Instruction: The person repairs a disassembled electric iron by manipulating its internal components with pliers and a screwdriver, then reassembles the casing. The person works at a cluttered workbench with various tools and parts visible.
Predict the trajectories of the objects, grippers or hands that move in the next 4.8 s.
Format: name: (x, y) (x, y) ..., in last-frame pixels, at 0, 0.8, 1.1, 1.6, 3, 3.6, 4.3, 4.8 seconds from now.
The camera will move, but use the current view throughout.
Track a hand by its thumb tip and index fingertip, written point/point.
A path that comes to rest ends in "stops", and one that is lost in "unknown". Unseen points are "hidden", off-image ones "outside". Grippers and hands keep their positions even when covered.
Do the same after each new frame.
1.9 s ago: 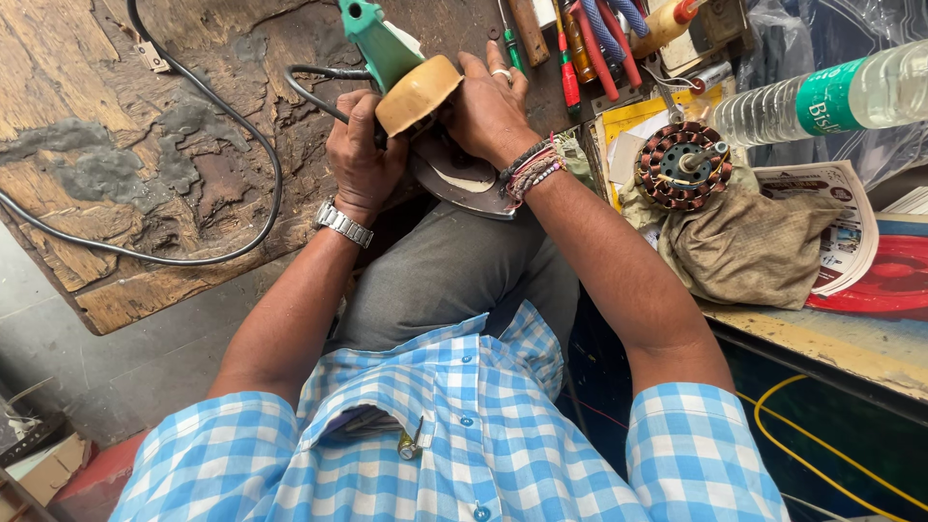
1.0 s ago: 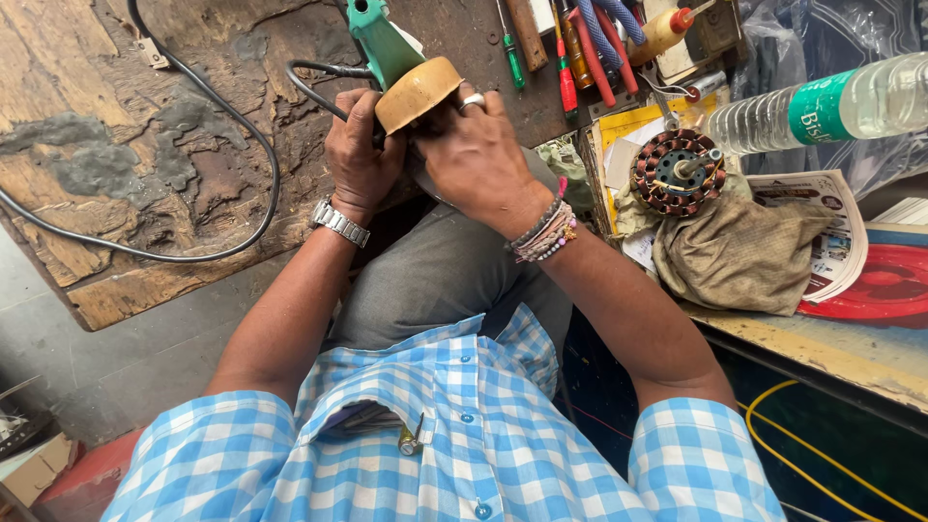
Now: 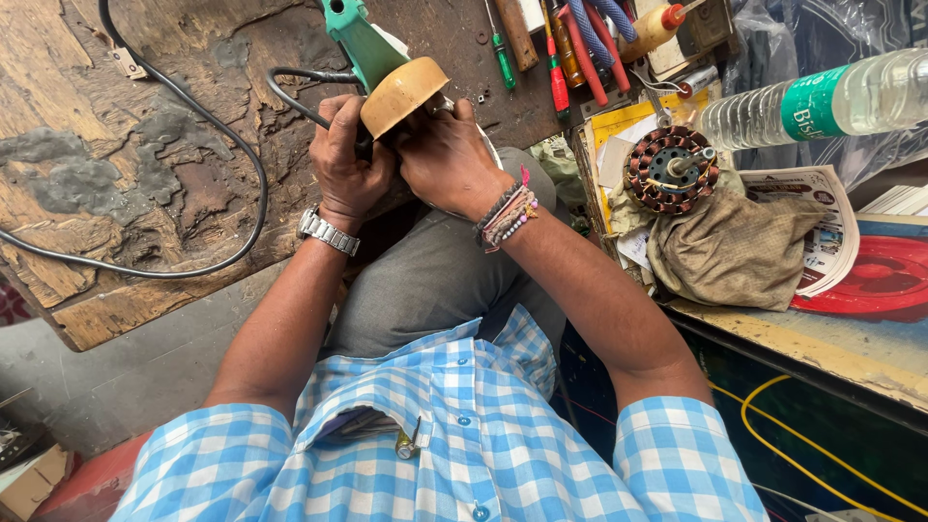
right hand: (406, 154)/(409, 155) (410, 155)/(400, 145) (422, 175)/(419, 144) (406, 160)/(411, 127) (409, 164)/(410, 129) (407, 165)/(408, 149) (409, 163)/(398, 132) (403, 165)/(406, 150)

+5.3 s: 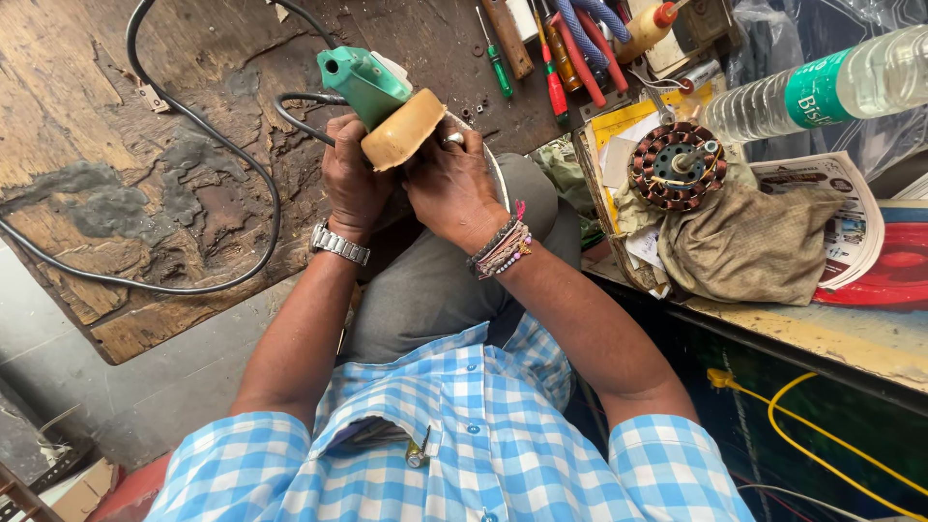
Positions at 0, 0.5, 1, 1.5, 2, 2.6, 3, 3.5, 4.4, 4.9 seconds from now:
right hand: (411, 182)/(406, 155) (413, 178)/(409, 158) (412, 177)/(411, 154) (466, 156)/(462, 139) (421, 115)/(414, 83) (415, 114)/(420, 80) stops

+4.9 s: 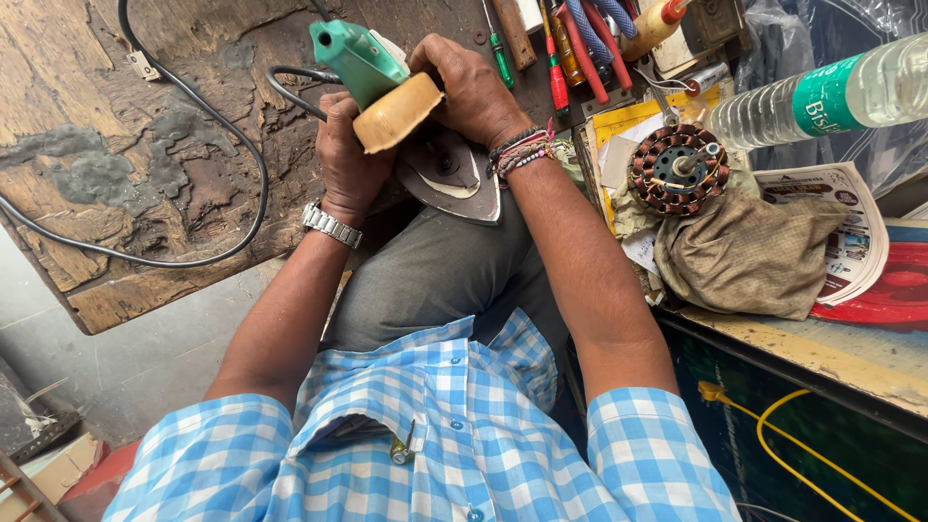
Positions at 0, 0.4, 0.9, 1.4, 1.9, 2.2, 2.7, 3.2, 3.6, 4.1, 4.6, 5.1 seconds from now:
electric iron with green handle and tan cover: (399, 115) (413, 128) stops
right hand: (413, 95)/(418, 65) (420, 85)/(422, 67) (417, 86)/(422, 67) (420, 87)/(425, 71) (410, 94)/(422, 65) (410, 96)/(423, 64) (411, 101)/(422, 67) (410, 101)/(421, 66) (410, 98)/(422, 69) (416, 91)/(424, 71) (455, 95)/(449, 38) (494, 76)/(492, 70)

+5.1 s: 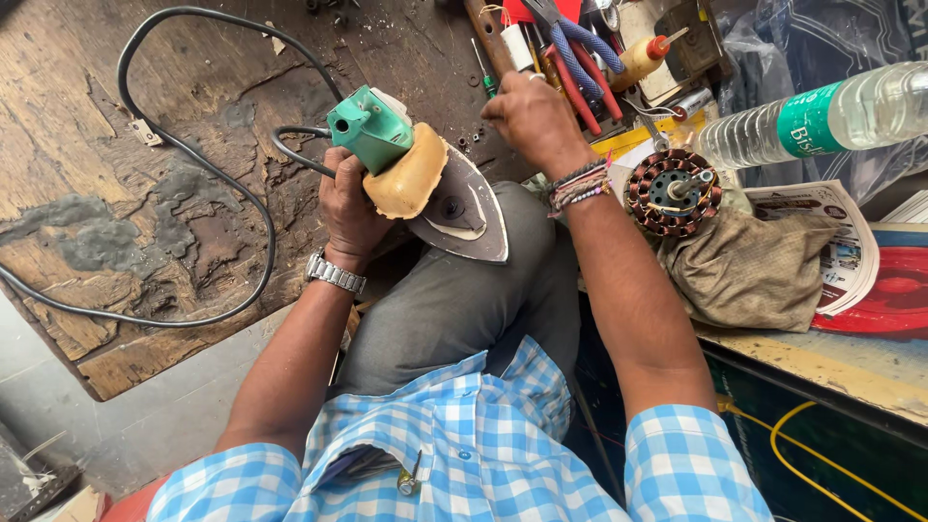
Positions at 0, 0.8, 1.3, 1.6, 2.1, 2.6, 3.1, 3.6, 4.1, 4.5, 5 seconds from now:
right hand: (489, 120)/(487, 115) (476, 136)/(476, 121) (450, 159)/(453, 146) (449, 154)/(453, 141) (497, 119)/(499, 106) (488, 130)/(491, 131) (456, 156)/(456, 146) (452, 154)/(456, 145) (481, 167)/(470, 157) (438, 194)/(432, 168) (420, 191)/(426, 155)

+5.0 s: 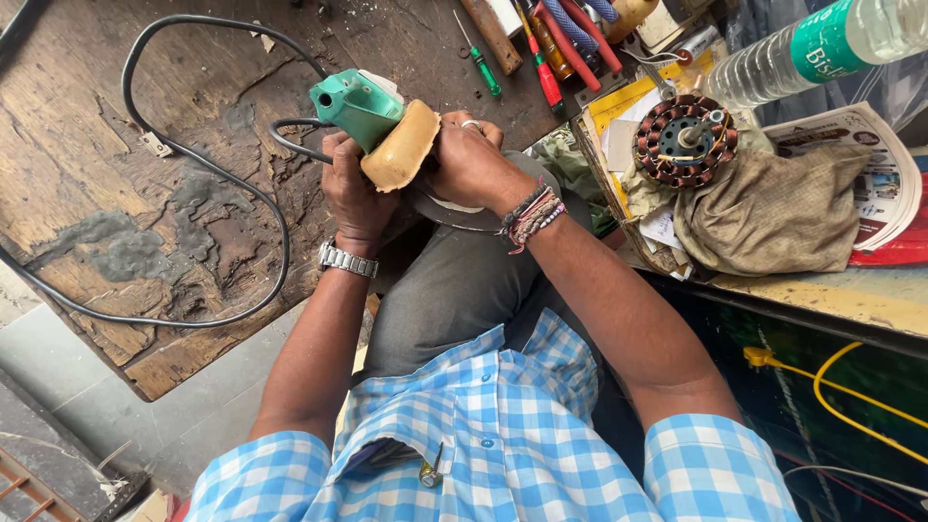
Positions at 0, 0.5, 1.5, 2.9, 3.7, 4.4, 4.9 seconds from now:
small green screwdriver: (477, 58) (477, 58) (479, 59) (442, 124) stops
left hand: (393, 156)/(366, 139) (393, 156)/(367, 140) (392, 157)/(365, 141) (380, 177)/(345, 133) (395, 206)/(368, 188) (376, 163)/(353, 128) (378, 161)/(353, 132)
right hand: (417, 174)/(419, 137) (444, 185)/(438, 146) (499, 97)/(498, 86) (430, 121)/(407, 86) (424, 122)/(412, 82) (426, 125)/(408, 85) (417, 119)/(405, 78)

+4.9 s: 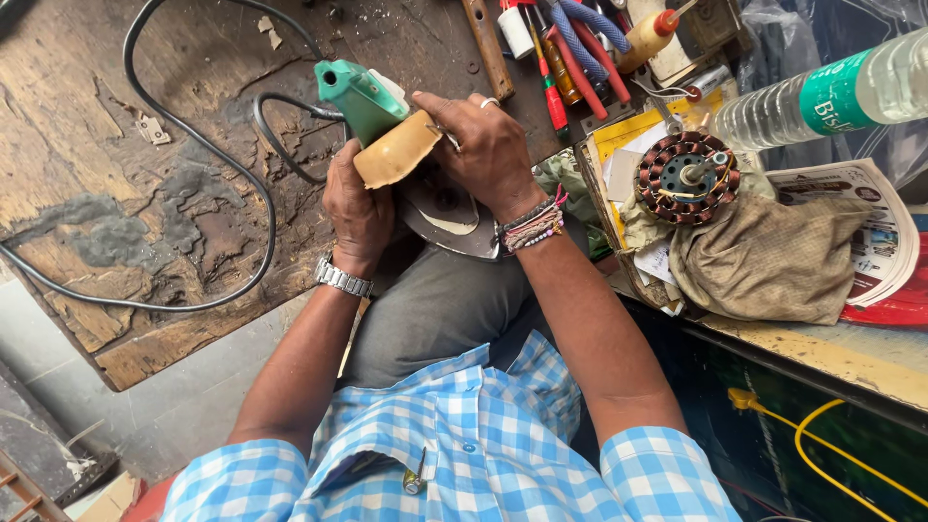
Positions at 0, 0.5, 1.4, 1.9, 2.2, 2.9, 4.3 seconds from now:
left hand: (380, 167)/(359, 136) (384, 159)/(354, 126) (398, 151)/(359, 135) (393, 149)/(361, 145) (394, 150)/(366, 144) (392, 149)/(365, 140) (391, 158)/(363, 144)
right hand: (424, 131)/(416, 91) (423, 131)/(414, 95) (424, 132)/(416, 96) (418, 135)/(418, 102) (418, 135)/(415, 103) (413, 142)/(410, 108) (448, 159)/(447, 143)

